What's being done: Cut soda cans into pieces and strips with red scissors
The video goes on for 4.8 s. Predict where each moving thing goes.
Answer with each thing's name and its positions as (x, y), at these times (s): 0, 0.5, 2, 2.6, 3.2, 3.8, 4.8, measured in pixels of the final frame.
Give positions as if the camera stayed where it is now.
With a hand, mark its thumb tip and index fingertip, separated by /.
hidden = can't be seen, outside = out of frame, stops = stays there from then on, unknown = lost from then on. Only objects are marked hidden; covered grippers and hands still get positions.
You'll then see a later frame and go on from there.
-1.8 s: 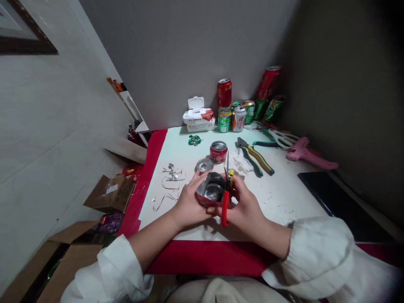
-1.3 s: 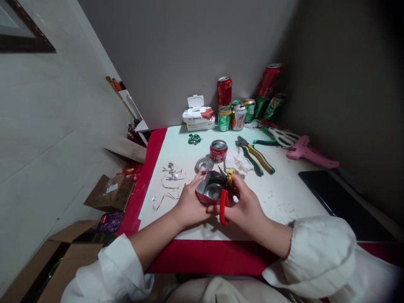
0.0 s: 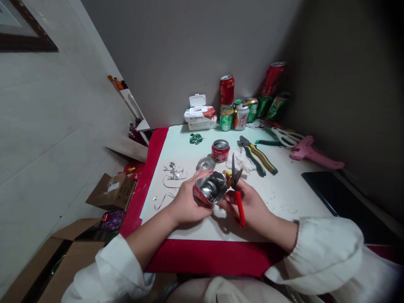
jagged cut red can body: (211, 189) (212, 191) (211, 191) (210, 191) (209, 191) (201, 183) (195, 179)
left hand: (213, 206)/(217, 176) (212, 203)/(216, 177) (212, 203)/(218, 177) (212, 204)/(214, 179) (209, 204)/(212, 178) (203, 201)/(206, 173) (204, 199)/(203, 175)
right hand: (213, 204)/(218, 182) (213, 206)/(217, 183) (214, 204)/(216, 182) (213, 206)/(215, 186) (212, 206)/(215, 189) (215, 203)/(214, 185) (215, 202)/(213, 192)

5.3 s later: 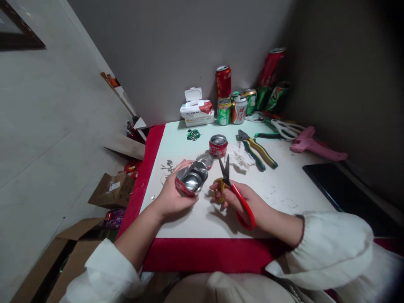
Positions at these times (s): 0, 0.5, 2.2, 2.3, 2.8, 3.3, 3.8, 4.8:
jagged cut red can body: (192, 179) (193, 180) (179, 164) (178, 163) (182, 164) (179, 162) (196, 167) (186, 166)
red and yellow scissors: (230, 189) (230, 191) (237, 194) stops
shallow red can end piece: (205, 160) (205, 160) (205, 160) (205, 160) (205, 160) (204, 162) (213, 163) (214, 169)
crumpled white wipe: (241, 157) (241, 157) (232, 155) (231, 156) (205, 164) (200, 160) (212, 161) (220, 178)
right hand: (219, 189)/(212, 191) (221, 191)/(213, 200) (241, 163)/(242, 164) (240, 156)/(241, 159) (216, 153)/(214, 154) (206, 169)/(205, 172) (222, 168)/(216, 172) (229, 183)/(219, 181)

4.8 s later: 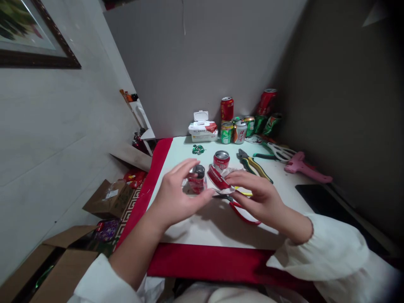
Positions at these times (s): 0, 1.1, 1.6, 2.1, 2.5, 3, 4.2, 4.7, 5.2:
shallow red can end piece: (218, 178) (216, 185) (214, 189) (213, 184) (213, 184) (218, 187) (217, 190) stops
crumpled white wipe: (226, 179) (228, 186) (229, 189) (223, 185) (221, 194) (237, 187) (220, 190) stops
left hand: (211, 190)/(202, 163) (227, 202)/(229, 181) (230, 208)/(230, 185) (227, 198)/(223, 179) (228, 196)/(221, 183) (231, 203)/(224, 179) (236, 211)/(227, 189) stops
right hand: (231, 190)/(223, 187) (231, 200)/(230, 203) (243, 194)/(234, 187) (236, 196)/(225, 189) (233, 197)/(226, 195) (238, 173)/(243, 170) (236, 203)/(224, 206) (233, 194)/(226, 197) (231, 195)/(226, 195)

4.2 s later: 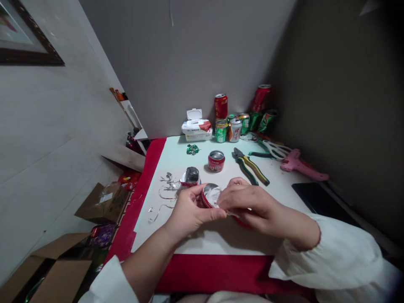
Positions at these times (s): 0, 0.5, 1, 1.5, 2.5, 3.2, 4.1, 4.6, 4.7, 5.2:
shallow red can end piece: (211, 197) (213, 198) (211, 199) (212, 197) (215, 198) (211, 194) (214, 196) (208, 189) (212, 193) (215, 196)
crumpled white wipe: (215, 197) (216, 195) (214, 197) (215, 195) (228, 184) (219, 191) (216, 196) (232, 180) (235, 177) (219, 196)
left hand: (231, 222)/(221, 194) (229, 217)/(223, 197) (231, 218)/(222, 194) (233, 216)/(220, 195) (230, 214)/(217, 185) (230, 217)/(213, 181) (230, 215)/(218, 186) (223, 208)/(207, 177) (225, 210)/(209, 177) (233, 219)/(217, 182)
right hand: (232, 210)/(219, 215) (228, 199)/(221, 203) (227, 201)/(221, 202) (229, 205)/(221, 204) (230, 182)/(234, 179) (224, 199)/(218, 199) (221, 203)/(221, 207) (234, 179)/(232, 183) (236, 177)/(236, 177) (223, 210)/(219, 210)

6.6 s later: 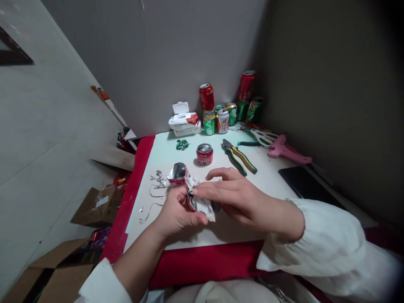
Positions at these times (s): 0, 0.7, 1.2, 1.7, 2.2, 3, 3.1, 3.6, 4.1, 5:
shallow red can end piece: (199, 201) (201, 205) (199, 194) (198, 193) (193, 187) (196, 192) (197, 192) (196, 191) (198, 192) (191, 186)
crumpled white wipe: (202, 200) (195, 200) (206, 197) (204, 199) (196, 190) (200, 201) (200, 199) (215, 174) (200, 190) (227, 181)
left hand: (211, 220)/(206, 196) (222, 230)/(214, 193) (215, 209)/(205, 187) (214, 210)/(200, 181) (206, 198)/(192, 176) (209, 208)/(198, 183) (210, 209)/(200, 184) (213, 209)/(200, 181) (214, 209)/(201, 181) (205, 199)/(192, 174)
right hand: (224, 200)/(194, 193) (214, 216)/(200, 215) (213, 200)/(206, 196) (209, 203)/(211, 199) (205, 200)/(212, 188) (217, 207)/(206, 212) (216, 205)/(208, 210) (224, 177)/(217, 182) (209, 199)/(209, 201) (233, 202)/(231, 195)

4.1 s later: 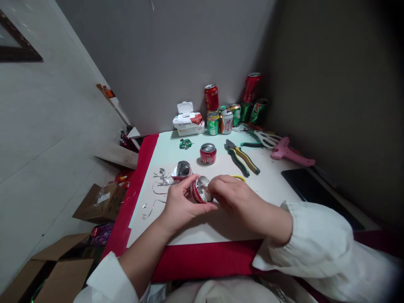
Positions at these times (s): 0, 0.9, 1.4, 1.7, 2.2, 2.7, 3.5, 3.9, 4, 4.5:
red and yellow scissors: (237, 178) (225, 196) (250, 177) (255, 166) stops
shallow red can end piece: (201, 190) (194, 184) (194, 184) (194, 185) (194, 186) (193, 187) (193, 193) (197, 197) (198, 202) (195, 201)
crumpled white wipe: (203, 189) (229, 181) (265, 177) (273, 157) (217, 177) (213, 187) (190, 195) (200, 197) (195, 188) (189, 197)
left hand: (217, 207)/(204, 180) (209, 197)/(196, 172) (209, 196)/(194, 172) (209, 197)/(194, 172) (208, 199)/(193, 173) (207, 203)/(194, 172) (211, 218)/(202, 184) (208, 227)/(203, 195) (205, 228)/(199, 199) (208, 224)/(204, 196)
right hand: (213, 197)/(212, 199) (235, 202)/(233, 195) (256, 183)/(261, 179) (264, 164)/(268, 163) (227, 180)/(217, 182) (220, 187)/(216, 190) (195, 210)/(191, 218) (213, 200)/(202, 204) (213, 190)/(199, 194) (200, 201)/(188, 199)

